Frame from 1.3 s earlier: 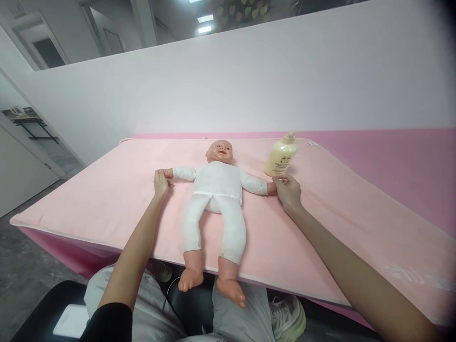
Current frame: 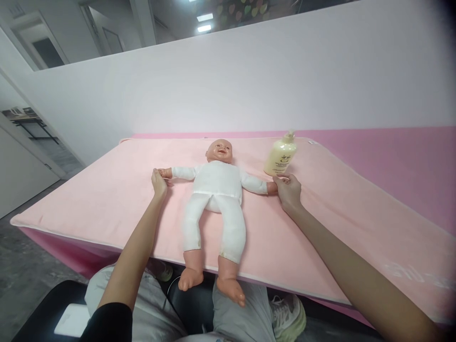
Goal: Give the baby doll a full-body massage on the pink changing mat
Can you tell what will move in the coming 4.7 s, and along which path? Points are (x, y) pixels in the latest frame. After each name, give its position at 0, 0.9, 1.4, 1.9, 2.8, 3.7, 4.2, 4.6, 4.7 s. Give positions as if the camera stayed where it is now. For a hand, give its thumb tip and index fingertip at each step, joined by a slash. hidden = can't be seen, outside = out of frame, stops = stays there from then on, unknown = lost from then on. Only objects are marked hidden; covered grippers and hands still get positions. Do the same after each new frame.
right hand: (274, 178)/(277, 175) (278, 175)/(277, 175) (277, 178)/(277, 176) (279, 174)/(278, 176) (274, 178)/(272, 175) (272, 174)/(268, 176) stops

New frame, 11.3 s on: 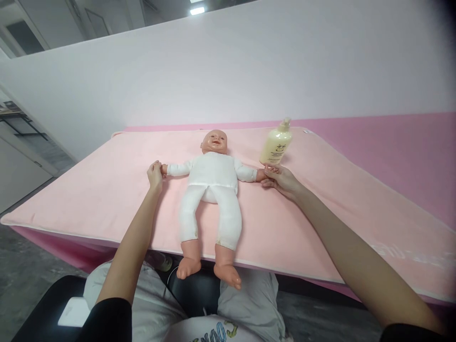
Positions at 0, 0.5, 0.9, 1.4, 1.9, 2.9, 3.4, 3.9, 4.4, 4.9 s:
left hand: (160, 164)/(160, 162) (161, 165)/(163, 162) (152, 160)/(163, 162) (162, 165)/(163, 160) (158, 163)/(162, 160) (160, 164)/(161, 160) (160, 165)/(161, 160) (165, 164)/(161, 159) (154, 161)/(158, 163) (156, 165)/(156, 161)
right hand: (264, 172)/(264, 165) (266, 167)/(264, 168) (263, 164)/(264, 170) (262, 170)/(264, 167) (267, 169)/(266, 165) (274, 162)/(269, 168) (277, 166)/(274, 161) (279, 161)/(275, 166) (283, 159)/(275, 164) (275, 163)/(271, 165)

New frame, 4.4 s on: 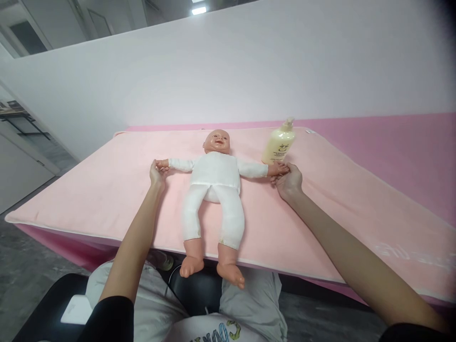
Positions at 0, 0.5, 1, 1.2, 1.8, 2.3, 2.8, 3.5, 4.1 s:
left hand: (156, 160)/(160, 162) (159, 165)/(159, 160) (154, 160)/(160, 160) (162, 163)/(163, 164) (165, 163)/(161, 162) (164, 164)/(161, 162) (163, 160)/(163, 165) (158, 169)/(157, 164) (182, 167)/(185, 165)
right hand: (286, 158)/(277, 164) (278, 162)/(274, 165) (278, 164)/(273, 165) (277, 164)/(273, 164) (272, 166)/(274, 166) (271, 167)/(278, 164) (270, 166)/(277, 165) (277, 169)/(277, 169) (270, 169)/(266, 167)

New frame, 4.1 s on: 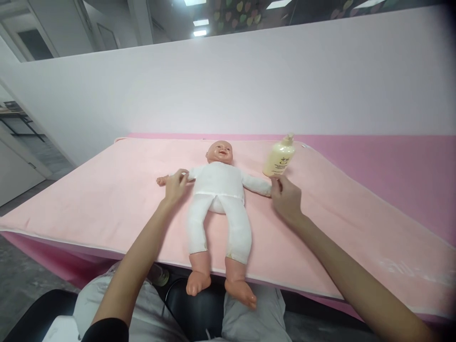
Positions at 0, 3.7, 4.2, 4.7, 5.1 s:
baby doll with white cloth body: (218, 191) hidden (226, 198) (225, 196) (221, 194)

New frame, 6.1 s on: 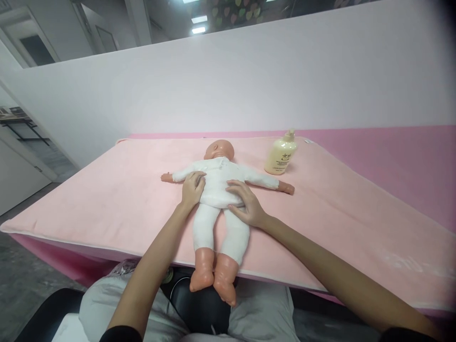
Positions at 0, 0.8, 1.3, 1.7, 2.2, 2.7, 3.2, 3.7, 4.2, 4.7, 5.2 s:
left hand: (203, 178)/(207, 176) (216, 193)/(223, 186) (214, 193)/(220, 191) (217, 190)/(221, 182) (216, 183)/(219, 176) (214, 181)/(218, 179) (214, 172)/(218, 169) (212, 172)/(215, 169) (198, 174)/(199, 171) (202, 175)/(200, 185) (205, 173)/(200, 182)
right hand: (228, 204)/(225, 192) (228, 200)/(225, 197) (231, 187)/(228, 185) (227, 188)/(225, 182) (227, 185)/(225, 183) (225, 181)/(222, 174) (225, 178)/(221, 175) (228, 171)/(226, 171) (231, 172)/(229, 170) (233, 171)/(230, 169) (236, 168)/(231, 169)

